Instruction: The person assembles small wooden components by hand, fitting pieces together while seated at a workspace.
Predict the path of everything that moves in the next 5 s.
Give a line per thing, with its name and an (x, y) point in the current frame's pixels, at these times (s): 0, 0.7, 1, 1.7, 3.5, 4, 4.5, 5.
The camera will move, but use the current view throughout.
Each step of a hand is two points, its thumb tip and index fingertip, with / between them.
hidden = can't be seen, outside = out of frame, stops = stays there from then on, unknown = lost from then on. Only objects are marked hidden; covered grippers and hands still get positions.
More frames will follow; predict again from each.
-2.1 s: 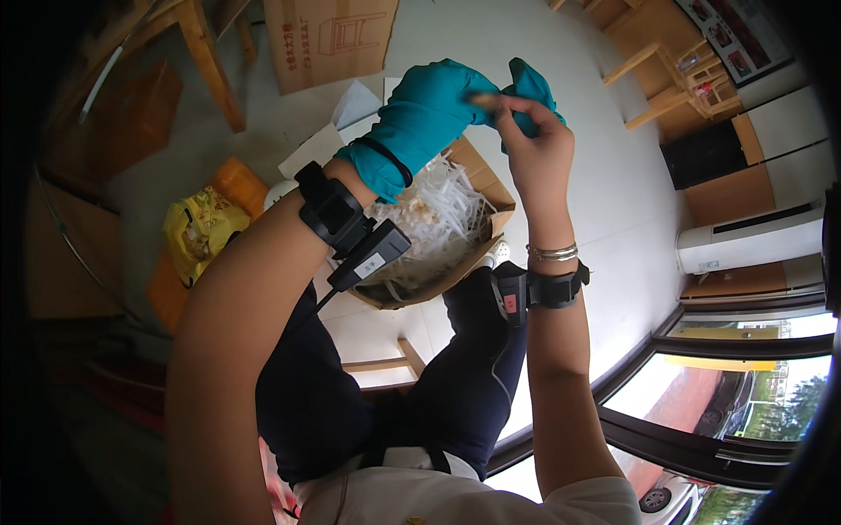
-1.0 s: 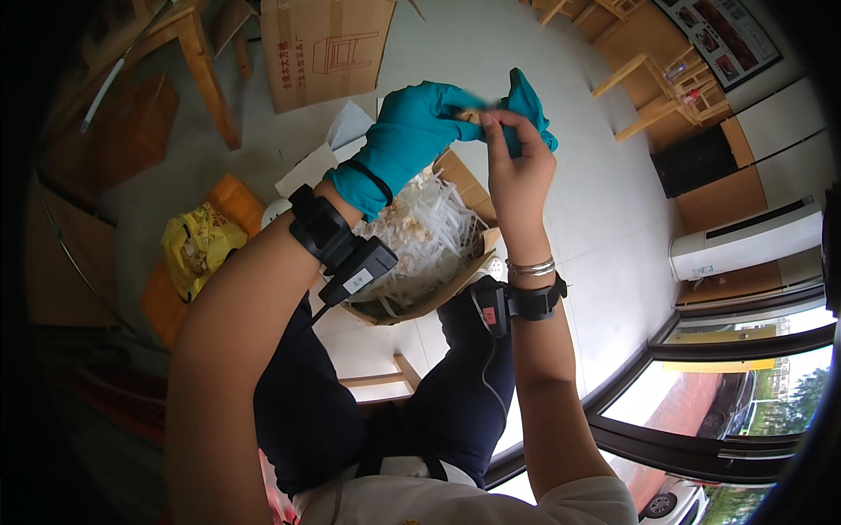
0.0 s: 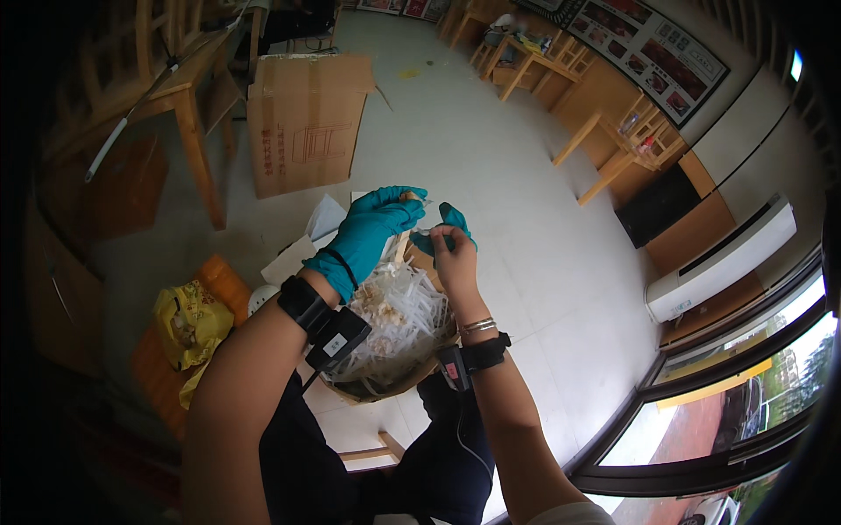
garlic clove: (411, 198) (405, 212) (406, 211) (406, 216) (422, 235) (428, 237) (427, 228) (430, 207)
loose teal rubber glove: (452, 223) (436, 248) (447, 234) (455, 219) (448, 222) (452, 223) stops
left hand: (411, 202)/(419, 196) (413, 214)/(418, 205) (416, 215)/(419, 206) (414, 224)/(412, 210) (430, 248)/(426, 230) (432, 245)/(431, 235) (433, 238)/(433, 224) (428, 215)/(438, 197)
right hand: (435, 231)/(433, 236) (403, 252)/(403, 253) (417, 242)/(417, 241) (425, 231)/(427, 238) (434, 239)/(432, 235) (438, 237)/(436, 240) (445, 233)/(440, 235) (458, 221)/(447, 221)

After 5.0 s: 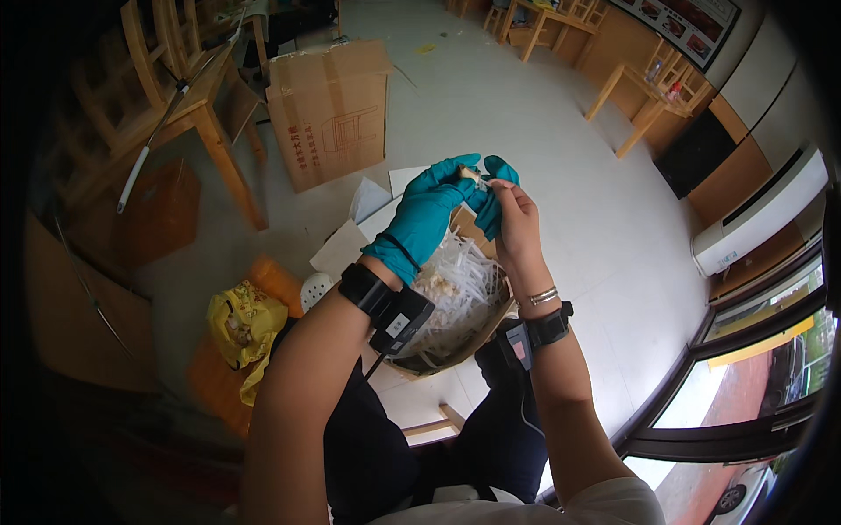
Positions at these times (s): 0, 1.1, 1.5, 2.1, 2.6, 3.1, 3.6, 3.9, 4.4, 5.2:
garlic clove: (469, 175) (457, 187) (466, 197) (468, 185) (446, 174) (444, 196) (454, 203) (462, 194) (453, 198) (469, 214)
loose teal rubber glove: (498, 184) (482, 183) (487, 185) (490, 189) (468, 209) (463, 197) (476, 195) (487, 199) (475, 193) (484, 231)
left hand: (468, 182)/(475, 163) (456, 193)/(466, 172) (468, 208)/(474, 184) (471, 194)/(476, 175) (455, 183)/(452, 175) (448, 199)/(443, 197) (465, 213)/(455, 209) (467, 199)/(450, 196) (458, 203)/(453, 198) (482, 218)/(478, 216)
right hand: (499, 185)/(488, 186) (468, 190)/(467, 190) (473, 199)/(476, 198) (486, 188)/(482, 191) (466, 210)/(465, 214) (445, 197)/(441, 197) (466, 201)/(460, 205) (479, 205)/(469, 202) (459, 203)/(454, 209) (479, 212)/(474, 218)

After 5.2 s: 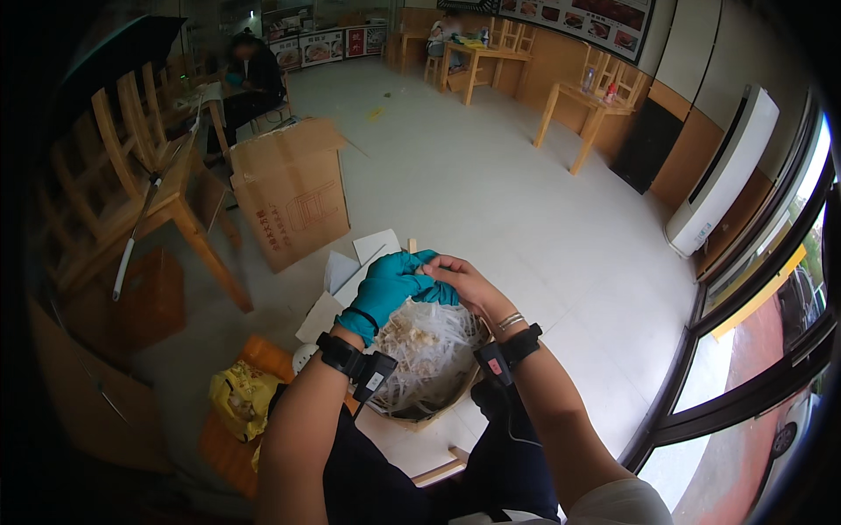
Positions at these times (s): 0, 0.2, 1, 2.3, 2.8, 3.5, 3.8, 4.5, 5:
garlic clove: (420, 270) (422, 262) (439, 260) (424, 261) (424, 252) (433, 251) (423, 255) (407, 244) (413, 246)
loose teal rubber glove: (436, 282) (442, 277) (452, 258) (448, 251) (449, 240) (456, 243) (450, 247) (445, 245) (435, 243)
left hand: (431, 272)/(428, 270) (433, 265)/(432, 267) (411, 264)/(425, 261) (425, 266)/(420, 261) (425, 255)/(428, 250) (422, 250)/(426, 246) (417, 254)/(426, 244) (406, 241)/(415, 232) (412, 250)/(420, 237)
right hand: (429, 266)/(426, 272) (442, 263)/(438, 267) (446, 255)/(439, 255) (433, 259)/(439, 259) (434, 252)/(438, 250) (440, 258)/(442, 254) (433, 264)/(436, 261) (443, 242)/(446, 245) (419, 247)/(418, 244)

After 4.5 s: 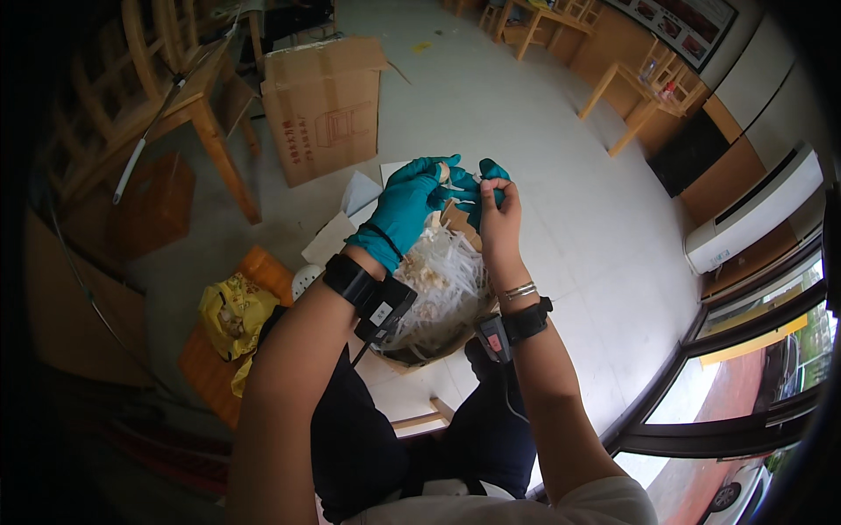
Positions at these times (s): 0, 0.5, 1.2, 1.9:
right hand: (482, 179)/(484, 184) (456, 178)/(455, 175) stops

